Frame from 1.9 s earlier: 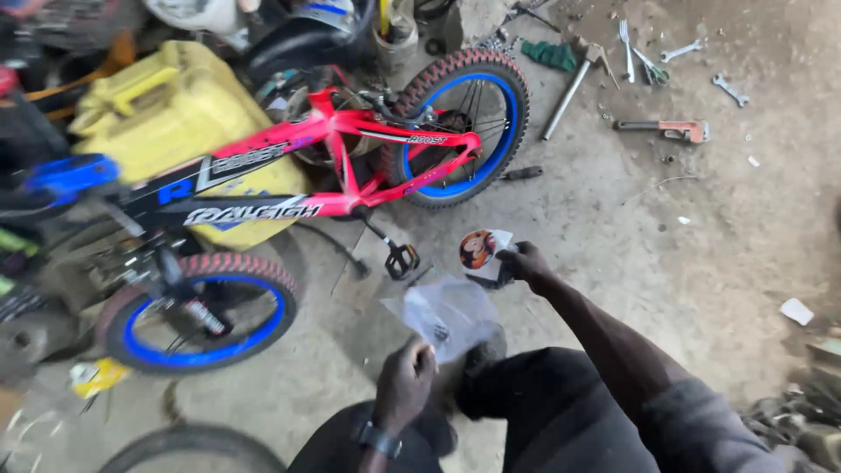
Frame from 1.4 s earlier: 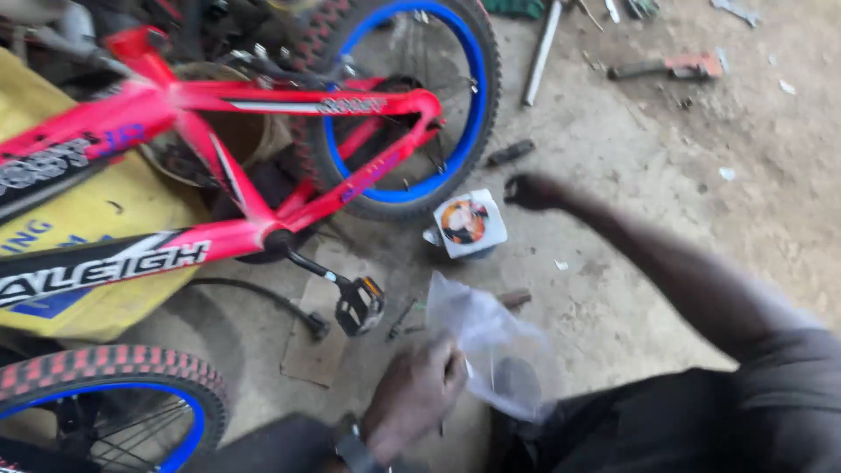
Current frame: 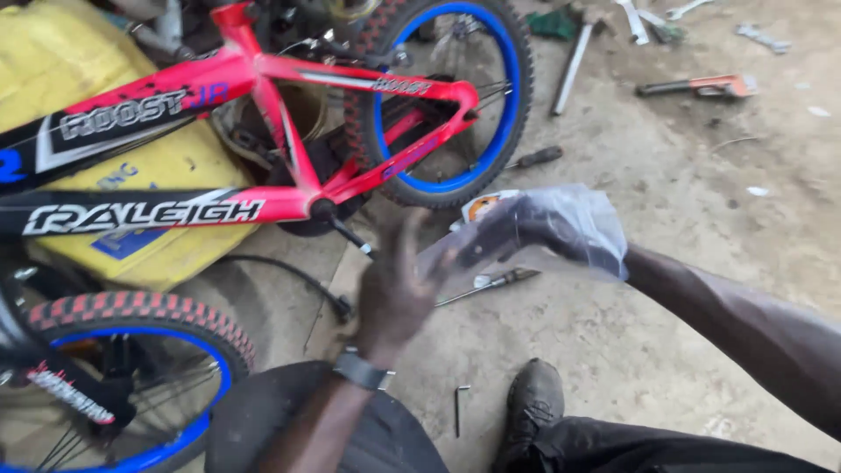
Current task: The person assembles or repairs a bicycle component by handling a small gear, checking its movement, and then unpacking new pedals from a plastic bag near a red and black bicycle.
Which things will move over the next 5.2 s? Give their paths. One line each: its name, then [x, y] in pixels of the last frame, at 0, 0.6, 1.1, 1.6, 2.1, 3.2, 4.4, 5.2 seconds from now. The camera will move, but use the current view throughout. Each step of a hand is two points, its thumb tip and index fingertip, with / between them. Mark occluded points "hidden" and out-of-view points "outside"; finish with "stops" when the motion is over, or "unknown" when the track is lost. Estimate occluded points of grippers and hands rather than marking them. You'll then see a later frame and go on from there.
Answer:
Mickey Mouse sticker: [484, 209] [484, 209] [484, 209] [484, 209] [484, 209] [456, 202] [530, 177] [472, 219]
clear plastic bag: [526, 234] [464, 189] [383, 342] [372, 313] [352, 330] [344, 335] stops
plastic-wrapped black metal brackets: hidden [657, 56] [462, 217] [391, 270] [406, 252] [381, 249] stops
left hand: [453, 246]/[423, 206] [392, 260]/[393, 274] [323, 319]/[322, 317] [315, 320]/[318, 309] [307, 258]/[312, 261] [379, 221]/[394, 212] [486, 196]/[485, 219] [437, 217]/[442, 249]
right hand: [510, 225]/[505, 216] [670, 32]/[661, 47] [495, 140]/[500, 142] [449, 215]/[432, 227] [415, 252]/[415, 253] [497, 171]/[501, 173] [544, 165]/[550, 131] [501, 195]/[484, 161]

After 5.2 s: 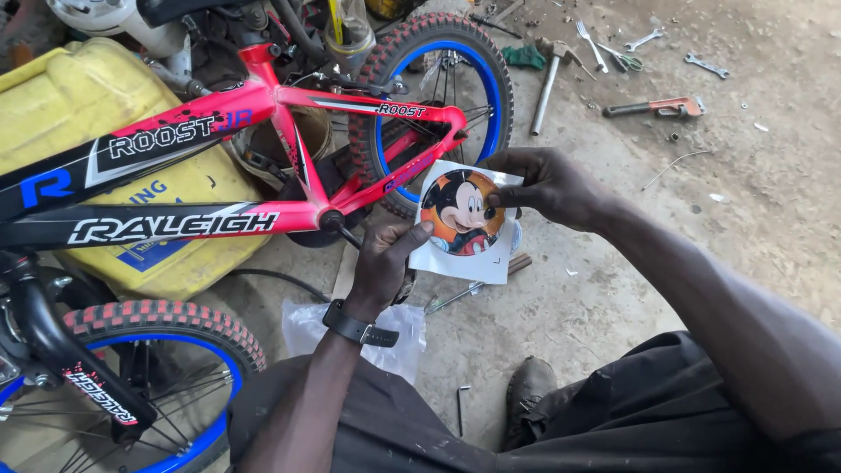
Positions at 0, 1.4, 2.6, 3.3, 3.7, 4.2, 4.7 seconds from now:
Mickey Mouse sticker: [465, 218] [404, 319] [309, 340] stops
plastic-wrapped black training wheels: [513, 236] [513, 236] [483, 236] [463, 185] [456, 201] [371, 203] [275, 293]
left hand: [437, 217]/[442, 243] [382, 321]/[369, 320] [391, 274]/[383, 261] [505, 214]/[446, 182] [487, 251]/[459, 188] [353, 199]/[357, 192] [267, 282]/[270, 302]
right hand: [487, 201]/[471, 175] [400, 312]/[401, 293] [471, 259]/[464, 211] [451, 173]/[454, 138] [475, 204]/[480, 146] [458, 205]/[452, 193] [436, 255]/[434, 232]

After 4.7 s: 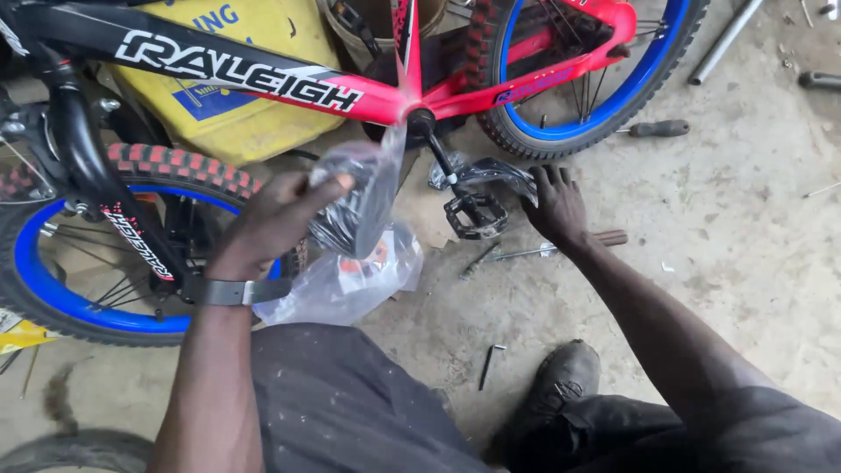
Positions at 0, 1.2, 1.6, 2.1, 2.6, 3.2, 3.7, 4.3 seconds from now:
plastic-wrapped black metal brackets: [489, 173] [488, 239] [466, 237] [436, 248] [398, 192] [407, 148] [412, 159] [417, 166]
plastic-wrapped black training wheels: [352, 200] [411, 233] stops
left hand: [341, 180]/[336, 203] [431, 222]/[425, 187] [411, 212]/[401, 215] [394, 209]/[388, 209] [381, 180]/[386, 149] [384, 130]/[380, 105] [378, 142]/[373, 129] [391, 127]/[384, 125]
right hand: [524, 200]/[531, 172] [513, 232]/[519, 251] [508, 224]/[506, 235] [448, 269]/[456, 270] [382, 204]/[381, 208] [413, 147]/[397, 138] [418, 148]/[401, 148] [429, 142]/[407, 149]

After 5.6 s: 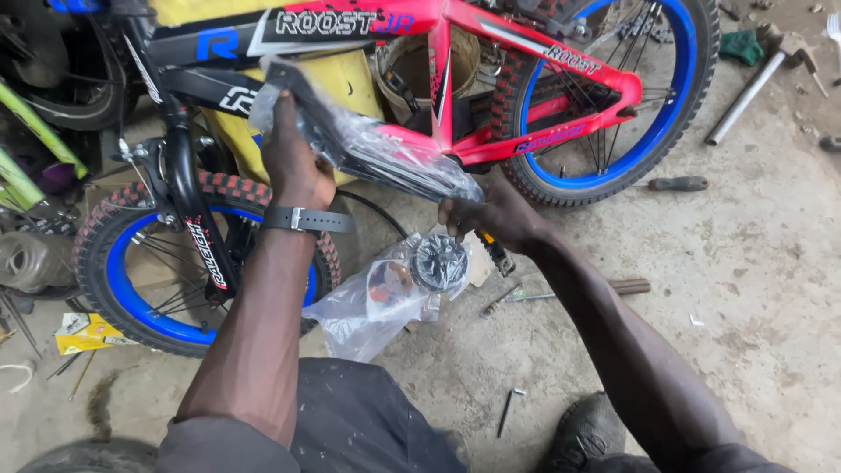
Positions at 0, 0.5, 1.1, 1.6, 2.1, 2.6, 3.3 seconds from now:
plastic-wrapped black metal brackets: [368, 147] [374, 141] [470, 176] [435, 176] [422, 189] [432, 181] [446, 179]
left hand: [285, 94]/[301, 107] [278, 106]/[283, 126] [456, 165]/[443, 130] [410, 134]/[418, 151] [436, 156]/[410, 188] [418, 168]/[406, 191] [430, 170]/[426, 179]
right hand: [443, 205]/[447, 213] [478, 147]/[470, 143] [497, 124]/[490, 130] [466, 131]/[446, 147] [428, 165]/[431, 166] [432, 162]/[441, 169] [449, 168]/[450, 193]

